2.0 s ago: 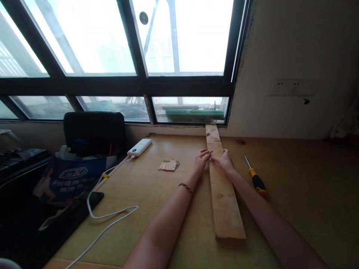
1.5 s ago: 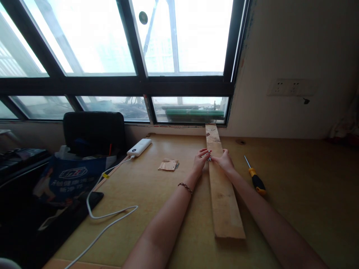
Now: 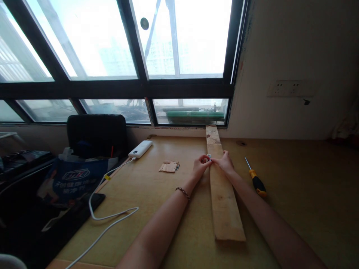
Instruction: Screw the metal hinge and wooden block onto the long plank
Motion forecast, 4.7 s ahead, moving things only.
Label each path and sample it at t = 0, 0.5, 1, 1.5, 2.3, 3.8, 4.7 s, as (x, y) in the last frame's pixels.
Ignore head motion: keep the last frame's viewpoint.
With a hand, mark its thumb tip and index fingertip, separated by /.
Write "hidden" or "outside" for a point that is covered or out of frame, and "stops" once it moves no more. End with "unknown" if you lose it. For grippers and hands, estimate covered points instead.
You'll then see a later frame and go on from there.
left hand: (213, 161)/(210, 161) (213, 161)/(211, 161) (213, 160)/(211, 159) (212, 159)/(210, 157) (195, 165)/(193, 165) (192, 160)/(196, 157) (181, 168)/(180, 168)

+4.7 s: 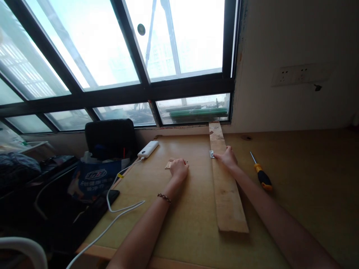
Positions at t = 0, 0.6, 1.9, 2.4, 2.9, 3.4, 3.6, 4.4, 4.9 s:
yellow and black screwdriver: (262, 175) (262, 175) (262, 175) (258, 170) (260, 170) (259, 170) (260, 170) (232, 178) (227, 180)
small metal hinge: (212, 154) (212, 154) (179, 160) (173, 162) (174, 163) (173, 163) (173, 163) stops
left hand: (185, 165)/(184, 165) (204, 159)/(203, 160) (177, 159)/(177, 160) (170, 163)/(169, 164) (171, 164)/(169, 164) (172, 164)/(168, 161) (172, 164)/(167, 161) (216, 188)/(218, 186) (222, 195)/(214, 189)
right hand: (214, 154)/(226, 147) (214, 154)/(226, 147) (232, 158)/(241, 149) (254, 172)/(260, 167) (257, 174)/(263, 168) (259, 173)/(263, 168) (259, 173)/(263, 169) (233, 183)/(232, 170) (223, 190)/(227, 173)

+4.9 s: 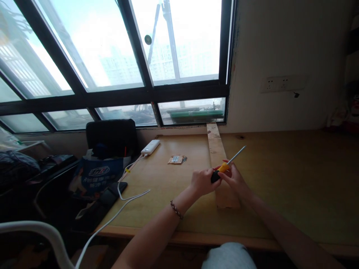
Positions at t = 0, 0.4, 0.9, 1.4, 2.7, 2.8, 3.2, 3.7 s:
yellow and black screwdriver: (223, 167) (197, 156) (191, 160) stops
long wooden plank: (218, 161) (218, 161) (218, 161) (218, 161) (218, 161) (218, 161) (224, 169) (224, 168)
left hand: (220, 179)/(213, 176) (199, 162)/(192, 166) (193, 164)/(186, 167) (195, 165)/(188, 168) (196, 166)/(189, 168) (195, 165)/(189, 168) stops
right hand: (220, 173)/(224, 162) (234, 160)/(238, 156) (232, 162)/(236, 158) (229, 164)/(232, 162) (228, 168)/(227, 166) stops

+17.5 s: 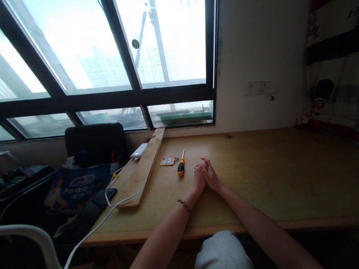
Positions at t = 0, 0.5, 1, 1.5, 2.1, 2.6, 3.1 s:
yellow and black screwdriver: (182, 164) (183, 158) (183, 161) (201, 157) (223, 154) (245, 154) (251, 158)
left hand: (207, 163)/(210, 166) (187, 160)/(185, 160) (186, 163)/(179, 167) (200, 160)/(199, 168) (199, 168)/(199, 174) (198, 164)/(196, 172) (198, 162)/(195, 173)
right hand: (202, 166)/(201, 159) (204, 164)/(203, 170) (204, 165)/(204, 173) (205, 161)/(202, 165) (221, 156)/(222, 159) (247, 160)/(250, 160) (253, 163)/(255, 162)

